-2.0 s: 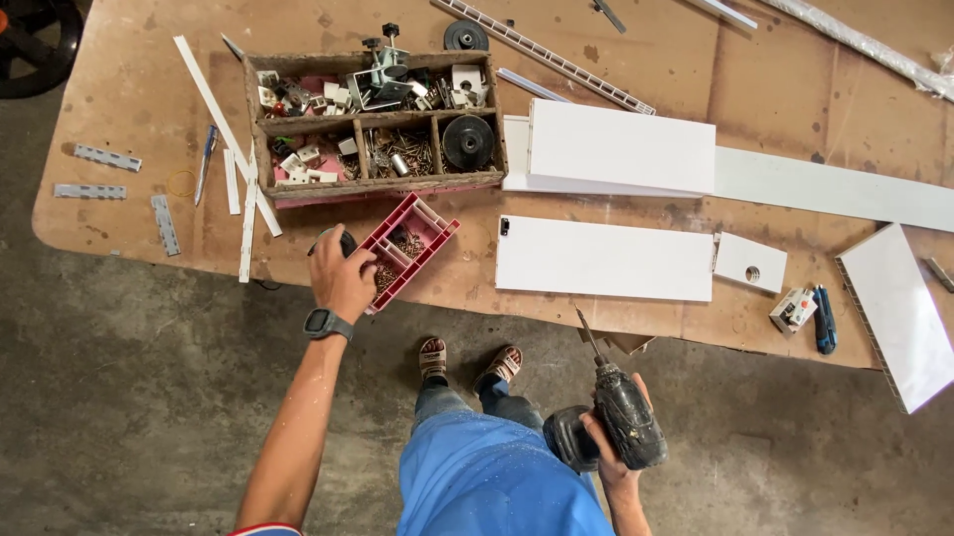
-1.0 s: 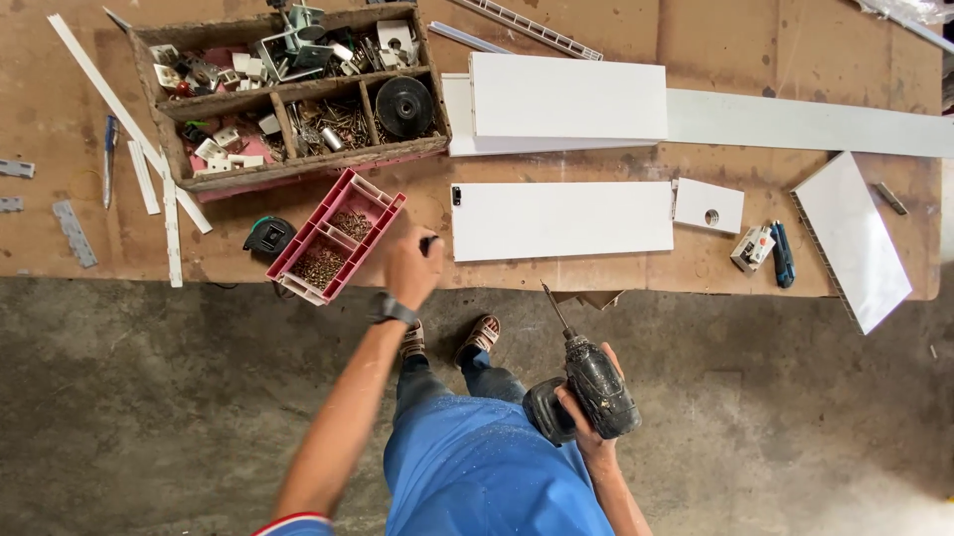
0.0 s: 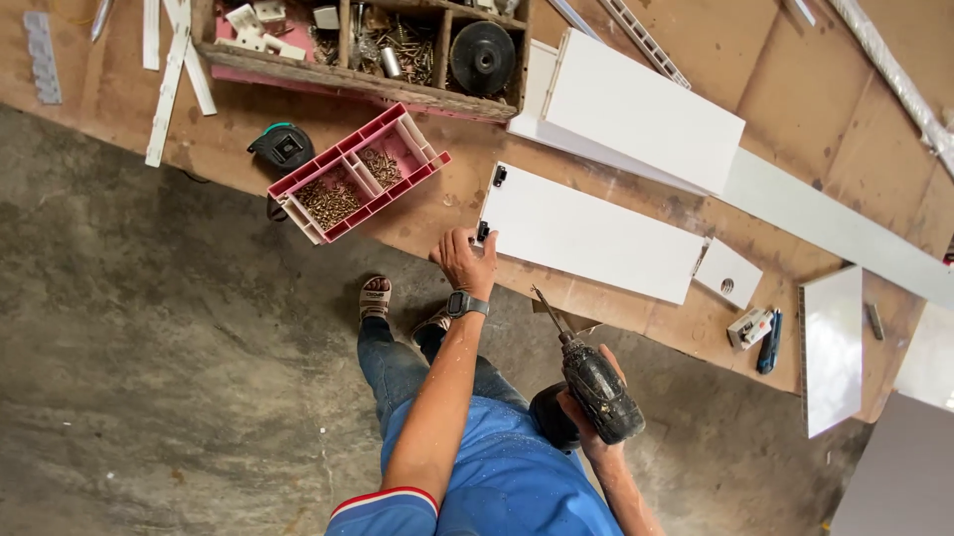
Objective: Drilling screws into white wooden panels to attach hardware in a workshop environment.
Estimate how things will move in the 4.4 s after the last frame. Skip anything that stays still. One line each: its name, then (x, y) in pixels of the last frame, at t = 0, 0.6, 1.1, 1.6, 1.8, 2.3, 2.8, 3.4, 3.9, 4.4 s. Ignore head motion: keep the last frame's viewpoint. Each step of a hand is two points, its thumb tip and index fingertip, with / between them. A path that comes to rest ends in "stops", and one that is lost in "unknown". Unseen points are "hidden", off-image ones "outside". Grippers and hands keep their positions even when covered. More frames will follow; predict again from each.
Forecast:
black cordless drill: (599, 393) (579, 276) (570, 260) (564, 254) (558, 252) (562, 251) (560, 253) (547, 248) (547, 243) (539, 238)
right hand: (561, 397)/(602, 351) (549, 306)/(558, 267) (549, 289)/(549, 265) (547, 284)/(545, 264) (551, 281)/(548, 264) (552, 284)/(548, 264) (554, 283)/(548, 260) (549, 279)/(539, 216) (554, 275)/(538, 210) (549, 273)/(532, 208)

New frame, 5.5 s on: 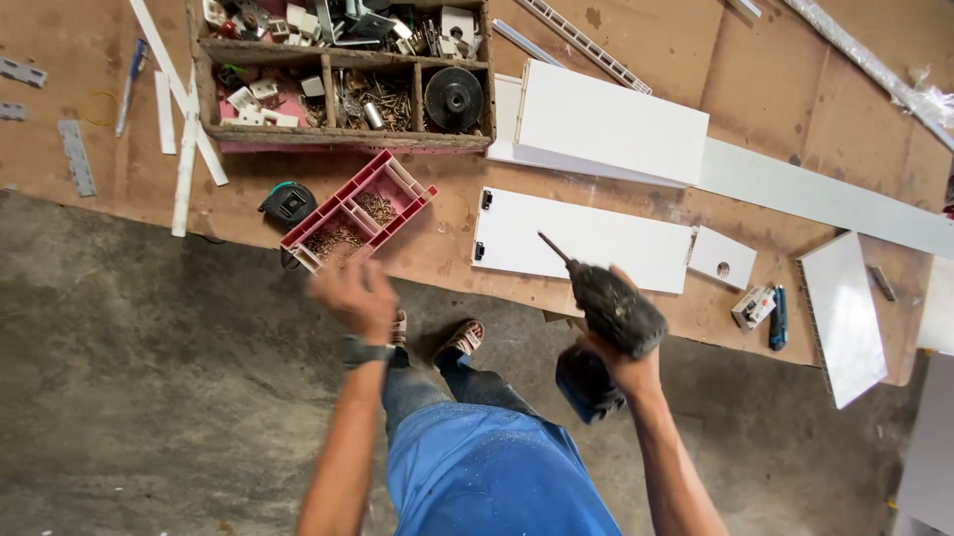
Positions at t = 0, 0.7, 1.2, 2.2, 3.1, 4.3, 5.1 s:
black cordless drill: (614, 316) (573, 367) (555, 386) (564, 337) (545, 286) (531, 262) (528, 268)
left hand: (377, 262)/(375, 248) (344, 234)/(337, 226) (457, 277)/(464, 283) (485, 248)/(475, 256) (491, 242)/(482, 236) stops
right hand: (578, 338)/(609, 274) (543, 386)/(577, 332) (527, 394)/(556, 340) (542, 363)/(560, 319) (536, 312)/(539, 297) (540, 285)/(534, 240) (538, 294)/(539, 244)

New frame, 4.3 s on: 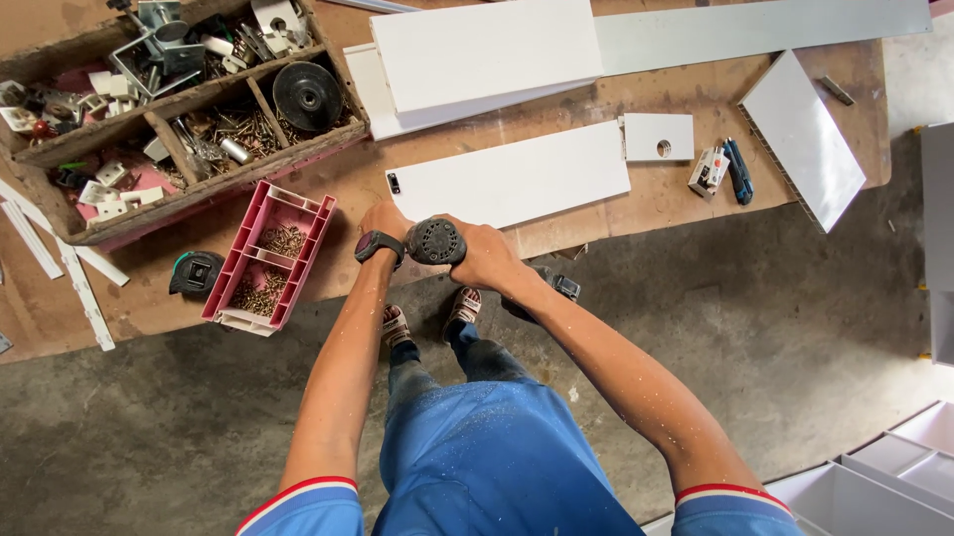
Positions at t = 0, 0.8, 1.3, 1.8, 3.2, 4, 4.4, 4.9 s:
black cordless drill: (438, 244) (438, 252) (652, 318) (706, 346) (693, 287) (719, 326) (680, 306) (551, 315)
long white panel with black hardware: (510, 182) (519, 189) (513, 193) (495, 238) (462, 337) (476, 240) (493, 211) (493, 211)
small black hinge: hidden hidden hidden (404, 311) (427, 526) (600, 234) (610, 200) (610, 200)
left hand: (416, 222)/(396, 226) (418, 224)/(400, 228) (414, 239)/(399, 242) (391, 281)/(396, 276) (406, 410)/(424, 382) (556, 242)/(558, 244) (374, 275)/(375, 268) (273, 252)/(278, 231)
right hand: (458, 264)/(433, 220) (460, 273)/(439, 222) (626, 342)/(652, 284) (683, 363)/(707, 313) (671, 309)/(676, 276) (689, 347)/(692, 321) (653, 334)/(669, 284) (533, 343)/(545, 278)

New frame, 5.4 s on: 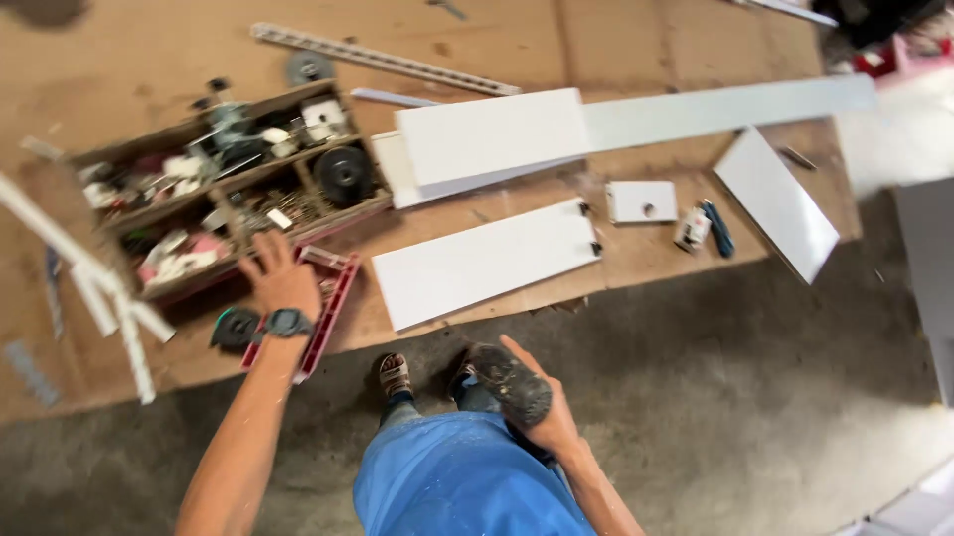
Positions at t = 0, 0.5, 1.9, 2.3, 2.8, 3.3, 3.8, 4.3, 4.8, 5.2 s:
black cordless drill: (511, 386) (509, 399) (548, 407) (542, 405) (545, 415) (649, 392) (683, 295) (673, 289) (651, 271) (643, 268)
long white panel with black hardware: (489, 264) (489, 264) (489, 264) (489, 264) (489, 264) (489, 264) (485, 280) (479, 283) stops
small black hinge: (596, 249) (596, 249) (596, 249) (596, 249) (596, 249) (596, 249) (598, 276) stops
left hand: (305, 273)/(298, 268) (323, 254)/(319, 254) (289, 317)/(285, 316) (316, 293)/(319, 289) (322, 294)/(322, 284) (381, 272)/(379, 274) (606, 289)/(604, 261) (607, 282)/(597, 271) stops
right hand: (501, 408)/(506, 342) (499, 408)/(512, 345) (518, 411)/(542, 360) (514, 414)/(540, 360) (524, 418)/(553, 365) (618, 389)/(657, 354) (668, 308)/(667, 296) (661, 305)/(659, 296) (654, 292)/(652, 266) (650, 295)/(659, 288)

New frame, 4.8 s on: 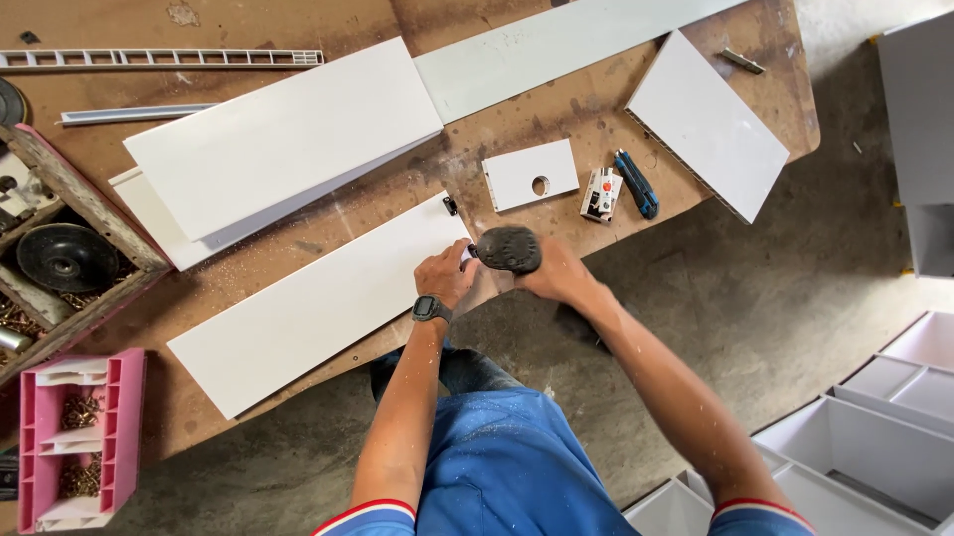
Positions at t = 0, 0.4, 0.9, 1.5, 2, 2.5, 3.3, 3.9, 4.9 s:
black cordless drill: (510, 252) (507, 244) (515, 245) (533, 254) (541, 296) (534, 292) (516, 267) (522, 269) (500, 320)
left hand: (477, 260)/(467, 243) (480, 260)/(465, 244) (480, 258)/(465, 241) (465, 245)/(470, 247) (452, 256)/(471, 242) (454, 251)/(472, 239) (450, 246)/(472, 239) (445, 248)/(451, 266) (126, 375)/(146, 375)
right hand: (516, 278)/(511, 244) (519, 276)/(531, 263) (506, 279)/(510, 267) (521, 287)/(522, 276) (521, 323)/(519, 299) (515, 316)/(515, 295) (508, 298)/(515, 292) (513, 300)/(519, 289) (489, 359)/(476, 329)

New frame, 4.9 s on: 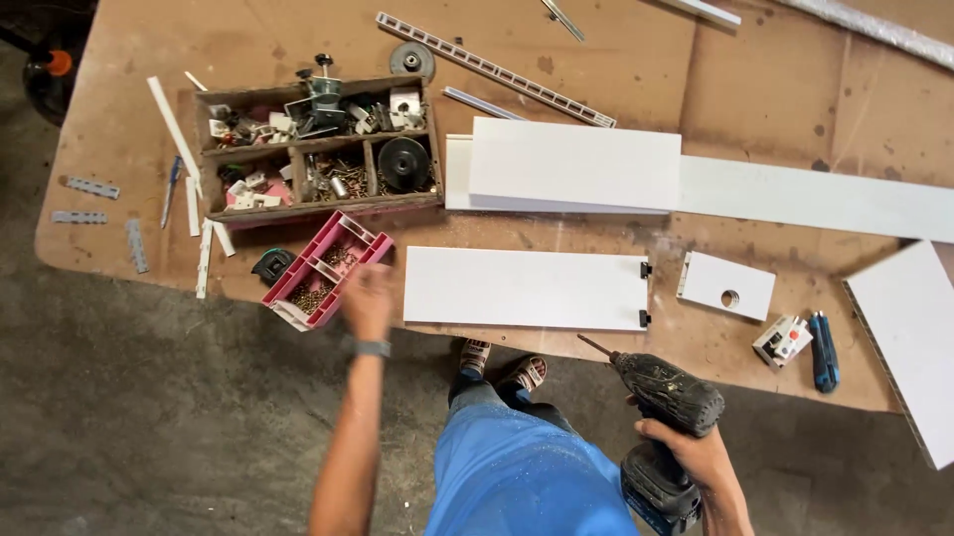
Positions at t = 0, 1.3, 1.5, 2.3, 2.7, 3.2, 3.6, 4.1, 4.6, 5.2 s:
black cordless drill: (668, 398) (680, 451) (691, 457) (702, 451) (729, 456) (721, 391) (715, 380) (704, 355) (712, 350) (723, 350)
left hand: (381, 268)/(388, 275) (591, 302)/(598, 306) (604, 307)/(614, 317) (631, 331)/(629, 348) (644, 331)/(642, 339) (644, 328)/(656, 333) stops
right hand: (639, 424)/(640, 392) (638, 451)/(684, 404) (650, 458)/(694, 414) (668, 448)/(710, 411) (697, 461)/(735, 417) (697, 404)/(703, 387) (693, 394)/(698, 385) (690, 376)/(705, 361) (690, 369)/(706, 369) (697, 362)/(722, 346)

